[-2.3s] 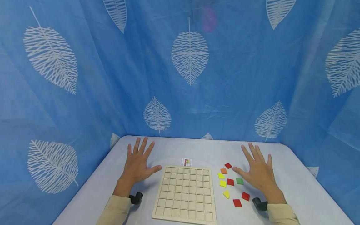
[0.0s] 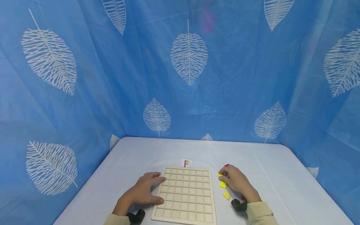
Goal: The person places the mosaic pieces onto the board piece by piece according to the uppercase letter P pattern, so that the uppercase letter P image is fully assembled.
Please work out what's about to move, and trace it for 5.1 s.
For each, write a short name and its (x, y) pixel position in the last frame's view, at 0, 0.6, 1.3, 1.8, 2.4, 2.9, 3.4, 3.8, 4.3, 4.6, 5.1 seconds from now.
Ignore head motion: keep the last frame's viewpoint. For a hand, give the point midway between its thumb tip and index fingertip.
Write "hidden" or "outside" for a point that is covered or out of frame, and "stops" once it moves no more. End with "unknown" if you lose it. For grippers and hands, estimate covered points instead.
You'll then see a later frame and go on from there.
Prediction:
yellow quarter-circle tile: (220, 176) (218, 172) (196, 170) (193, 173) (192, 176) stops
right hand: (221, 178) (219, 174) (197, 173) (193, 176) (192, 179) (192, 179) (192, 180) (198, 171) (211, 163) (217, 163) (223, 168)

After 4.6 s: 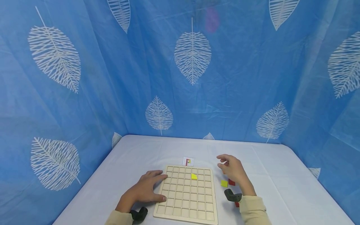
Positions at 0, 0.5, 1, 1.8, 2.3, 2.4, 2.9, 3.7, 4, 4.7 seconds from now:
orange square tile: (225, 171) (225, 171) (225, 171) (225, 171) (224, 171) (224, 170) (218, 164) (197, 166) (191, 168) (189, 173)
right hand: (219, 162) (225, 167) (226, 171) (225, 173) (224, 173) (224, 172) (218, 165) (196, 167) (191, 169) (188, 174)

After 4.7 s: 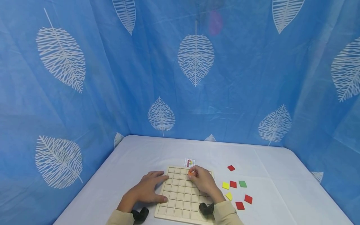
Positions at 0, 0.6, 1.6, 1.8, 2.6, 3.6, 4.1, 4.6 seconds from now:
right hand: (190, 175) (189, 178) (188, 179) (188, 179) (205, 166) (233, 177) (234, 183) (234, 186)

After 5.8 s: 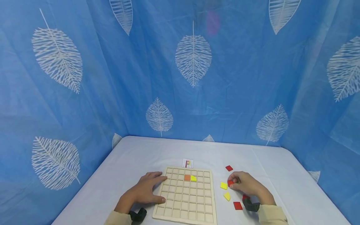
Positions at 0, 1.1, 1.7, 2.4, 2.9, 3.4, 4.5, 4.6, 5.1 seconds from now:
red square tile: (231, 182) (223, 173) (209, 165) (190, 167) (182, 171) (181, 174) stops
right hand: (231, 186) (224, 176) (209, 168) (189, 168) (182, 174) (180, 175) (180, 178) stops

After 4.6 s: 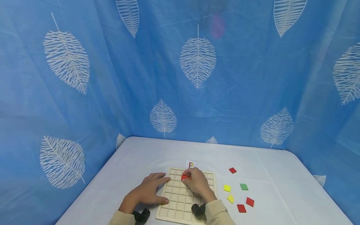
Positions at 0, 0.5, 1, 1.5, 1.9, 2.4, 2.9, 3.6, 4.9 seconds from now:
right hand: (184, 179) (183, 180) (183, 179) (196, 171) (209, 164) (219, 163) (230, 167) (234, 172) (235, 172)

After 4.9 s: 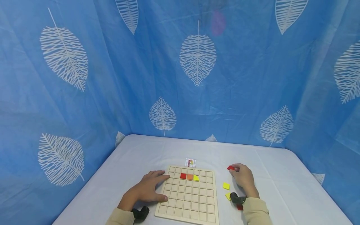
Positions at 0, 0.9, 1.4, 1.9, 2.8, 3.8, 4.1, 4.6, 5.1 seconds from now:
red square tile: (231, 168) (225, 156) (213, 153) (199, 157) (184, 174) (182, 181) stops
right hand: (234, 170) (227, 157) (214, 154) (200, 158) (185, 175) (183, 184) stops

